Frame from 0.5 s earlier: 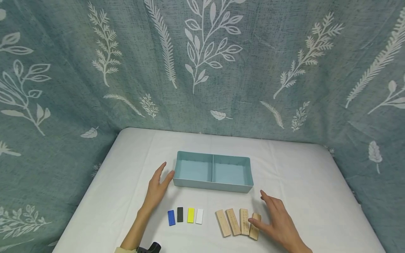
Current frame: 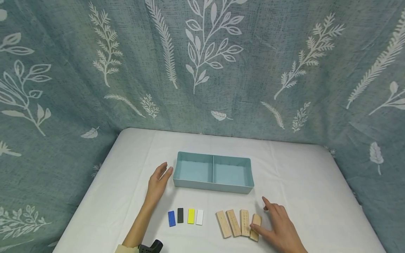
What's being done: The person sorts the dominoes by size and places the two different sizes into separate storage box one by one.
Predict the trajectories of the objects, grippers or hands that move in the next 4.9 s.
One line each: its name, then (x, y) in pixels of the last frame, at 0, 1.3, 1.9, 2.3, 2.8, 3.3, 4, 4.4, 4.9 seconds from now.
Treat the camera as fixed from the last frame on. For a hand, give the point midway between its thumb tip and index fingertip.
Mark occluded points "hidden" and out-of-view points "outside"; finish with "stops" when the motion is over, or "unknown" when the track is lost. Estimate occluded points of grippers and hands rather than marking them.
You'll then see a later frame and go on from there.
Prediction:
light wooden domino block: (256, 228) (256, 228) (256, 228) (256, 228) (256, 227) (257, 225) (259, 222) (261, 221) (259, 217)
left hand: (175, 163) (180, 163) stops
right hand: (259, 207) (258, 219) (257, 223) (256, 224) (255, 224) (256, 221) (259, 219) (261, 218) (261, 214)

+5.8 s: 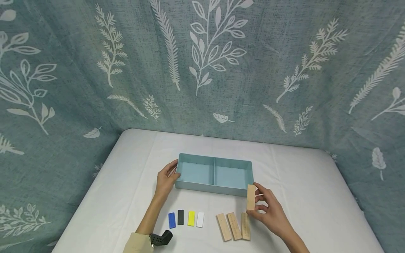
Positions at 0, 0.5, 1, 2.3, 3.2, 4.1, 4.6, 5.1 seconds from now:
light wooden domino block: (251, 197) (242, 183) (231, 171) (217, 176) stops
right hand: (252, 194) (244, 181) (234, 169) (222, 174) (223, 173) (244, 183) (250, 209) (250, 222)

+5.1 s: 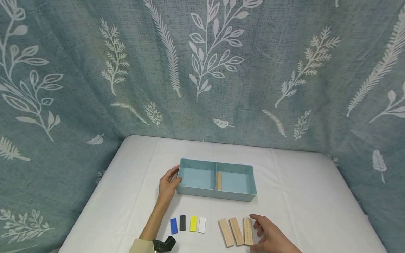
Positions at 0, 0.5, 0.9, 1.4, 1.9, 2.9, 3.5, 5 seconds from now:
light wooden domino block with printed markings: (248, 231) (248, 231) (248, 231) (248, 227) (245, 212) (229, 177) (226, 181) (224, 182)
right hand: (252, 228) (251, 229) (250, 230) (251, 225) (247, 208) (232, 175) (231, 178) (229, 180)

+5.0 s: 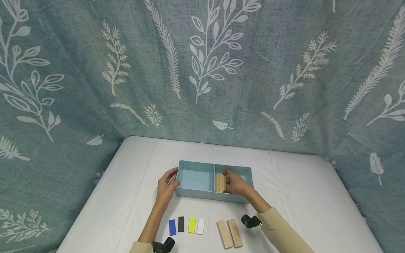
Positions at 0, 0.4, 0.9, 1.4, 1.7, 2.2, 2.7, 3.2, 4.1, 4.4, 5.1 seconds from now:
light wooden domino block: (235, 233) (235, 233) (235, 233) (235, 233) (235, 233) (235, 233) (235, 233) (235, 233) (235, 231) (236, 228) (241, 214)
right hand: (228, 181) (230, 180) (237, 179) (245, 193) (247, 203) (246, 217) (242, 224) (238, 227) (238, 227) (240, 224) (244, 210)

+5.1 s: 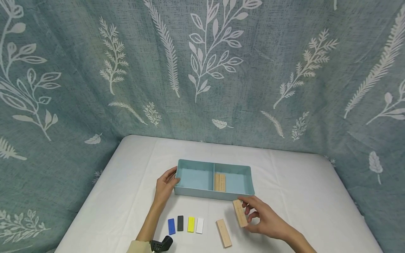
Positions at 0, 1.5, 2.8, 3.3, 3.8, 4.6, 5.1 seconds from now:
light wooden domino block: (240, 213) (240, 179) (229, 183) stops
right hand: (244, 209) (245, 178) (235, 180) (236, 180) (235, 179) (238, 173) (235, 187)

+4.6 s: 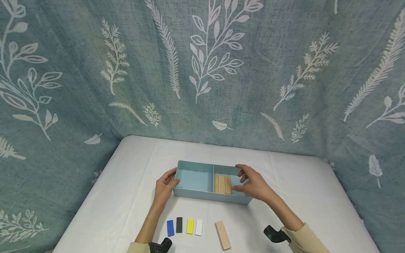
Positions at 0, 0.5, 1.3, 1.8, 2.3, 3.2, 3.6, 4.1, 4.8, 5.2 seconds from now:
light wooden domino block: (223, 235) (223, 235) (223, 235) (223, 235) (223, 236) (226, 230) (229, 225) (231, 223) (239, 201) (241, 188)
right hand: (237, 175) (235, 188) (232, 223) (229, 232) (225, 234) (231, 226) (234, 219) (236, 218) (243, 198) (245, 185)

